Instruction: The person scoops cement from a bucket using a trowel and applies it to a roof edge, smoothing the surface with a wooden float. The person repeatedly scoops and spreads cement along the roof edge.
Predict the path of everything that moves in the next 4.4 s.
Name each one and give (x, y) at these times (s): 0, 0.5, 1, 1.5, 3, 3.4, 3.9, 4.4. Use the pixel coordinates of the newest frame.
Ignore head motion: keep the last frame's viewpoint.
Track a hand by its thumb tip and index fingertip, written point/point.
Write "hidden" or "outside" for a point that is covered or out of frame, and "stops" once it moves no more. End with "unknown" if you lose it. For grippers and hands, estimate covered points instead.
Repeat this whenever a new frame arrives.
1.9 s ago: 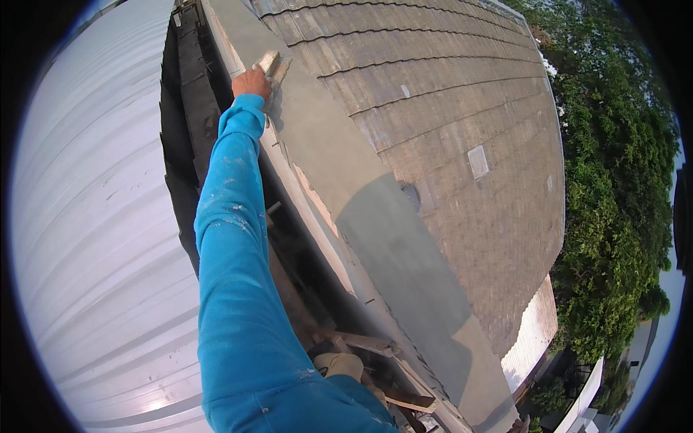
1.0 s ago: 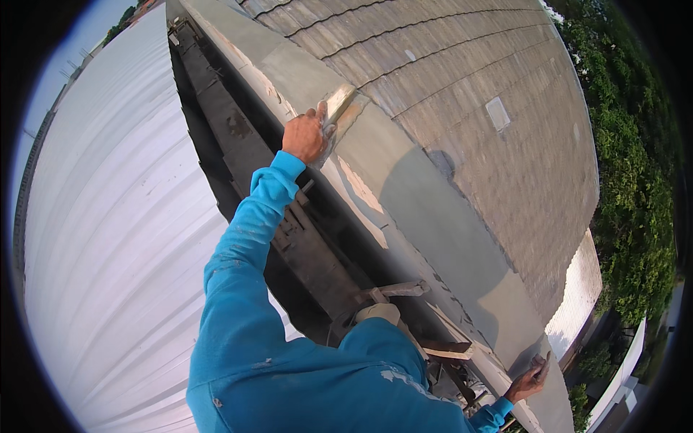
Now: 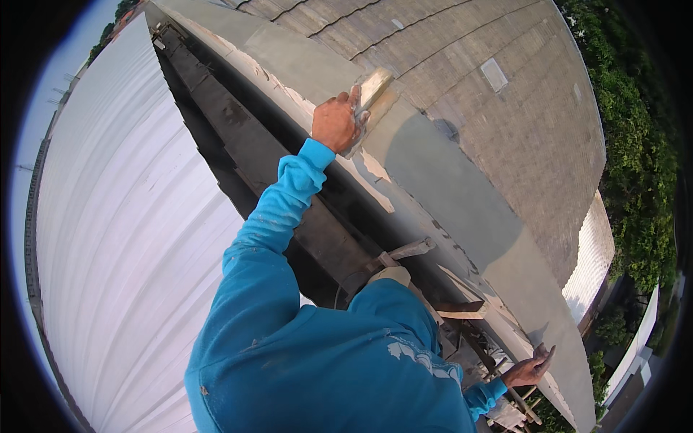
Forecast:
plastering float with wooden handle: (370, 100) (457, 183) (289, 56) (391, 133) (468, 181) (328, 68) (469, 208) (301, 47)
left hand: (368, 115)/(359, 89) (449, 208)/(439, 163) (289, 67)/(273, 57) (383, 152)/(375, 120) (450, 193)/(453, 161) (332, 81)/(317, 62) (445, 218)/(460, 184) (305, 58)/(289, 49)
right hand: (549, 355)/(555, 345) (572, 354)/(577, 342) (562, 347)/(569, 336) (558, 345)/(563, 334) (563, 344)/(567, 333) (557, 343)/(561, 332) (564, 341)/(570, 328) (559, 345)/(564, 334)

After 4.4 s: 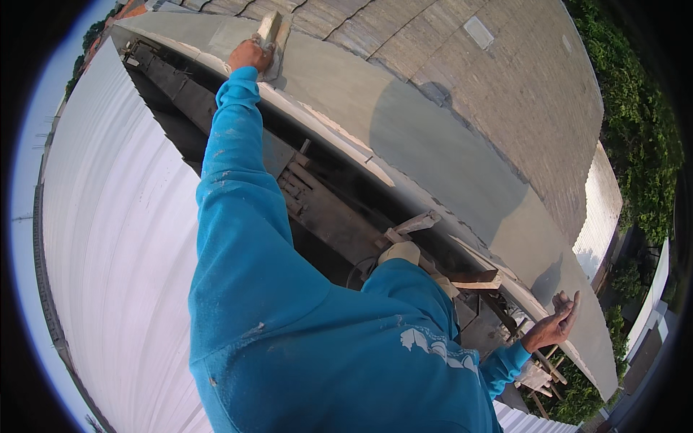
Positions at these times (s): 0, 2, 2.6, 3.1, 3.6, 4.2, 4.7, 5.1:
plastering float with wooden handle: (270, 37) (481, 179) (481, 214) (464, 176) (504, 242) (526, 197) (435, 121) (323, 64)
left hand: (275, 46)/(258, 40) (459, 192)/(476, 164) (455, 217)/(481, 190) (437, 191)/(460, 160) (475, 236)/(506, 215) (508, 219)/(530, 193) (421, 138)/(422, 106) (327, 79)/(312, 61)
right hand: (573, 305)/(578, 293) (552, 347)/(555, 340) (556, 329)/(559, 321) (554, 335)/(556, 325) (555, 327)/(558, 319) (549, 354)/(551, 347) (575, 314)/(578, 305) (576, 295)/(578, 285)

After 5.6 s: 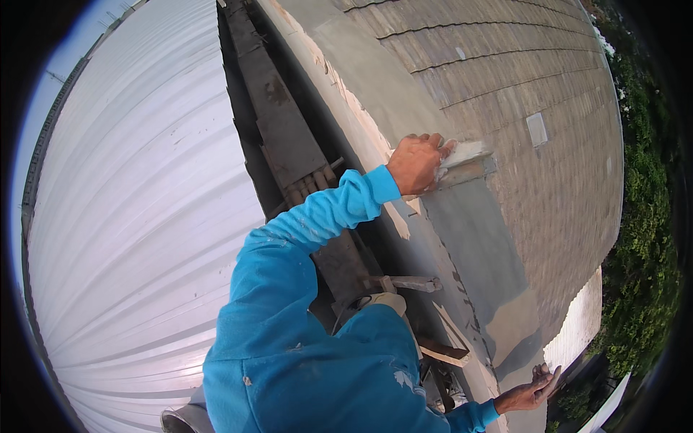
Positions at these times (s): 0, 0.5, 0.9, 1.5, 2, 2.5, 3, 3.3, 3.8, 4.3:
plastering float with wooden handle: (461, 163) (350, 36) (316, 20) (328, 27) (377, 81) (503, 245) (435, 153) (519, 354) outside (507, 359)
left hand: (439, 173)/(450, 143) (345, 46)/(338, 34) (310, 25)/(305, 25) (313, 36)/(311, 28) (365, 96)/(363, 70) (475, 248)/(499, 214) (428, 165)/(417, 144) (503, 367)/(514, 349) outside/(515, 416) (475, 367)/(489, 355)
right hand: (554, 377)/(560, 368) (558, 354)/(565, 347) (550, 379)/(561, 372) (540, 401)/(540, 398) (540, 392)/(550, 383) (529, 423)/(538, 414) (507, 425)/(518, 419) outside/(504, 432) outside (511, 380)/(522, 355)

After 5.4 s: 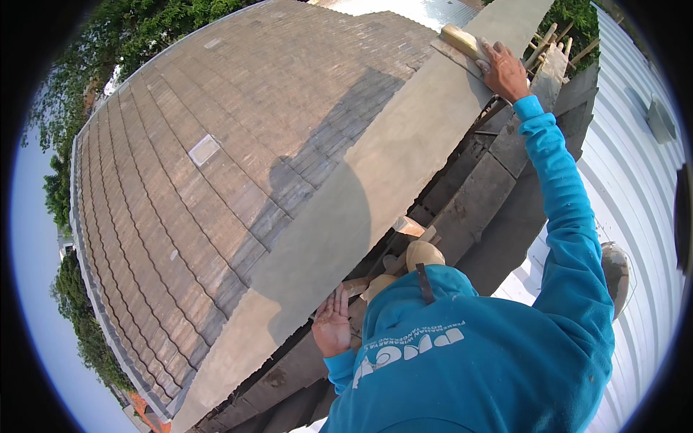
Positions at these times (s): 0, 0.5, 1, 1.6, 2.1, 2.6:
plastering float with wooden handle: (469, 51) (406, 111) (386, 144) (620, 287) (600, 263) (601, 268)
left hand: (329, 308)/(329, 288) (332, 302)/(331, 285) (323, 296)/(324, 282) (318, 291)/(320, 275) (319, 286)/(324, 270) (324, 291)/(326, 274)
right hand: (480, 64)/(478, 41) (423, 130)/(417, 100) (403, 168)/(411, 128) (628, 291)/(625, 281) (607, 270)/(607, 262) (599, 266)/(602, 265)

